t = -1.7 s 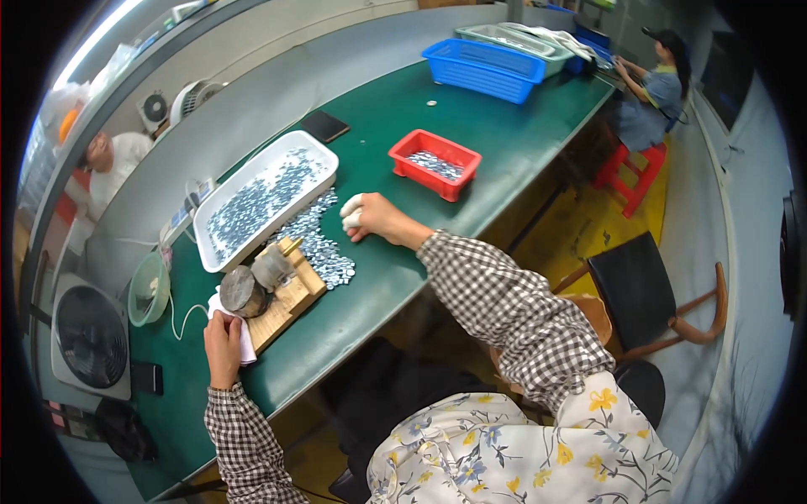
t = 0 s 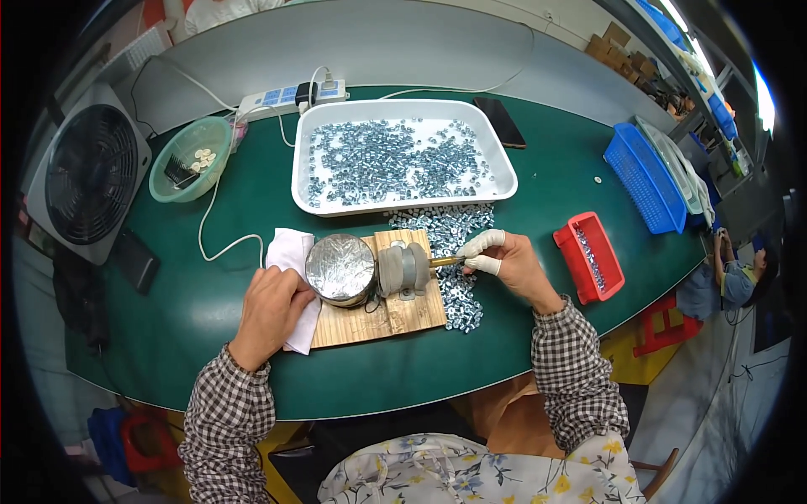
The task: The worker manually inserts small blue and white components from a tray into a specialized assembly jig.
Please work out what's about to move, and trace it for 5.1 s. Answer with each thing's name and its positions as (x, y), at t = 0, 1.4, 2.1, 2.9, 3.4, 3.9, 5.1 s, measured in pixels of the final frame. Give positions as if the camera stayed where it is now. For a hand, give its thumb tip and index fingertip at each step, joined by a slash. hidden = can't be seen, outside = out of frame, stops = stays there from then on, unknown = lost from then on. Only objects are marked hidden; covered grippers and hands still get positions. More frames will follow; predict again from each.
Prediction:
left hand: (309, 295)/(298, 295) (311, 296)/(300, 295) (309, 302)/(299, 301) (310, 300)/(301, 299) (298, 301)/(290, 300) (291, 297)/(282, 295) (290, 295)/(281, 294)
right hand: (470, 262)/(468, 257) (471, 263)/(472, 255) (463, 262)/(464, 257) (482, 258)/(481, 251) (473, 276)/(475, 267) (462, 246)/(465, 238) (454, 259)/(448, 253)

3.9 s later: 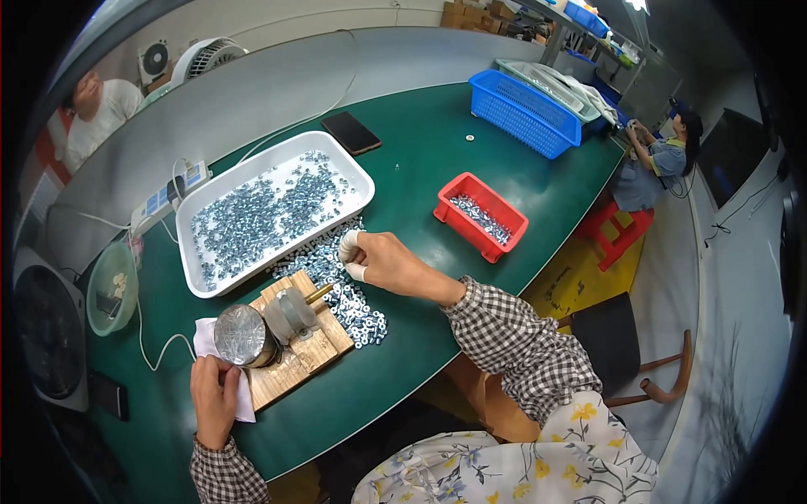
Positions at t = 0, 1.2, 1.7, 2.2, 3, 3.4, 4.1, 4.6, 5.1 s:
right hand: (348, 266)/(349, 257) (343, 281)/(338, 278) (341, 284)/(336, 279) (342, 285)/(336, 280) (343, 284)/(337, 280) (342, 282)/(337, 278) (338, 283)/(334, 280) (345, 223)/(344, 224) (354, 266)/(352, 261)

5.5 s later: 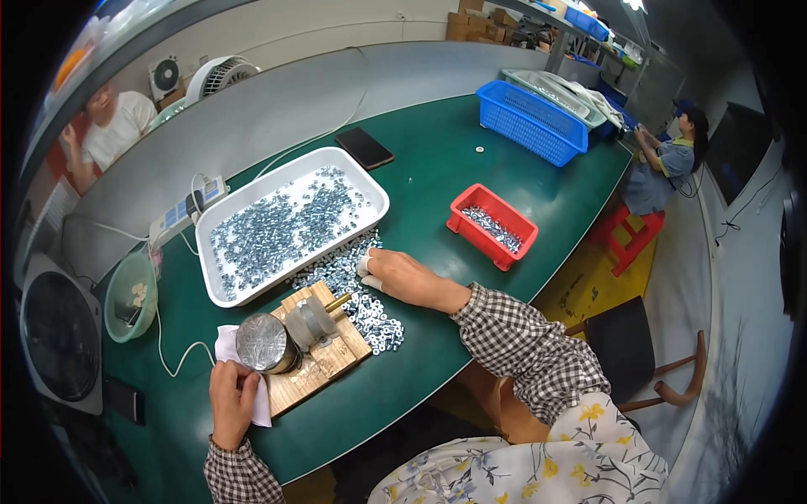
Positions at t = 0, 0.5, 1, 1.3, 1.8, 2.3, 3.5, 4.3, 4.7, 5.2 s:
right hand: (362, 279)/(364, 275) (363, 280)/(362, 282) (367, 286)/(363, 283) (367, 287)/(364, 284) (364, 288)/(360, 287) (361, 244)/(359, 246) (373, 274)/(370, 272) (374, 286)/(369, 282) stops

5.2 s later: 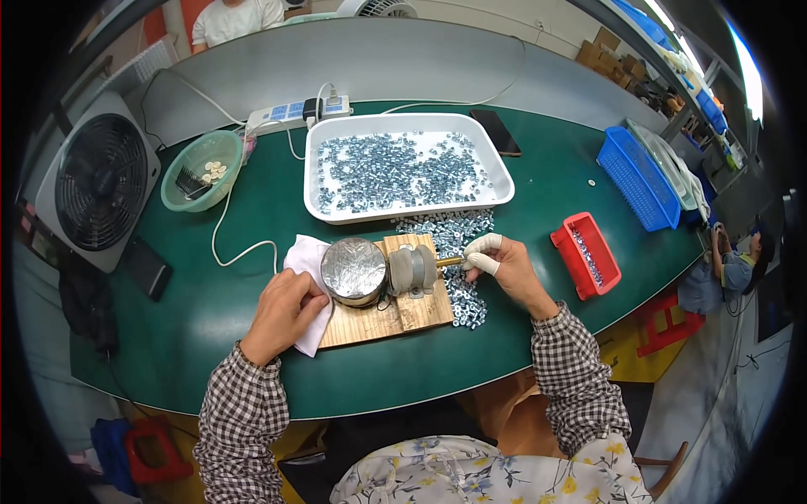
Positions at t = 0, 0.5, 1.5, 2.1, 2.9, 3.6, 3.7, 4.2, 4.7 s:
right hand: (470, 260)/(468, 257) (493, 208)/(493, 203) (480, 239)/(480, 232) (473, 257)/(469, 252) (467, 265)/(465, 259) (482, 209)/(482, 203) (483, 194)/(482, 183) (500, 229)/(493, 213) (489, 257)/(488, 241)

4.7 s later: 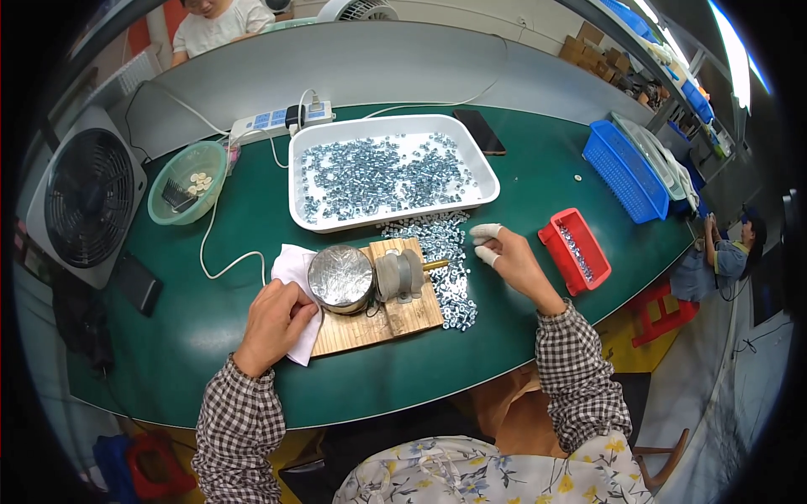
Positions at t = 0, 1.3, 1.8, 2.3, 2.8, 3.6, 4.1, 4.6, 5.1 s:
small silver-blue metal nut: hidden hidden hidden hidden hidden (465, 243) (454, 260) (452, 259) hidden
right hand: (475, 256)/(474, 240) (463, 259)/(462, 253) (458, 265)/(456, 259) (455, 261)/(454, 259) (468, 211)/(468, 206) (471, 249)/(469, 245) (461, 264)/(459, 256) (459, 263)/(456, 258) (465, 236)/(463, 233)

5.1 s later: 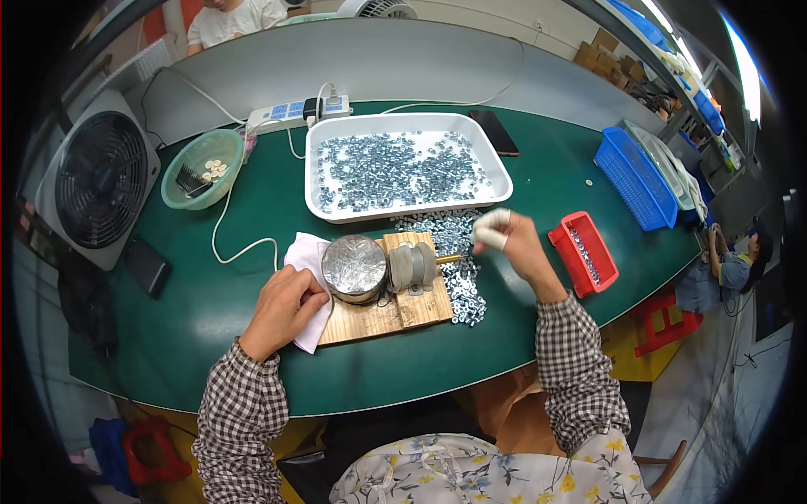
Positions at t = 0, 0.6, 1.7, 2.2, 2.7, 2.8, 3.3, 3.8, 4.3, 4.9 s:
small silver-blue metal nut: hidden hidden hidden hidden hidden hidden hidden (473, 233) (464, 257) (460, 257)
right hand: (474, 233)/(472, 230) (479, 250)/(483, 243) (469, 258)/(469, 252) (467, 259)/(464, 254) (470, 254)/(468, 248) (478, 218)/(477, 211) (482, 237)/(482, 224) (483, 228)/(478, 223) (471, 259)/(467, 252) (465, 259)/(459, 253)

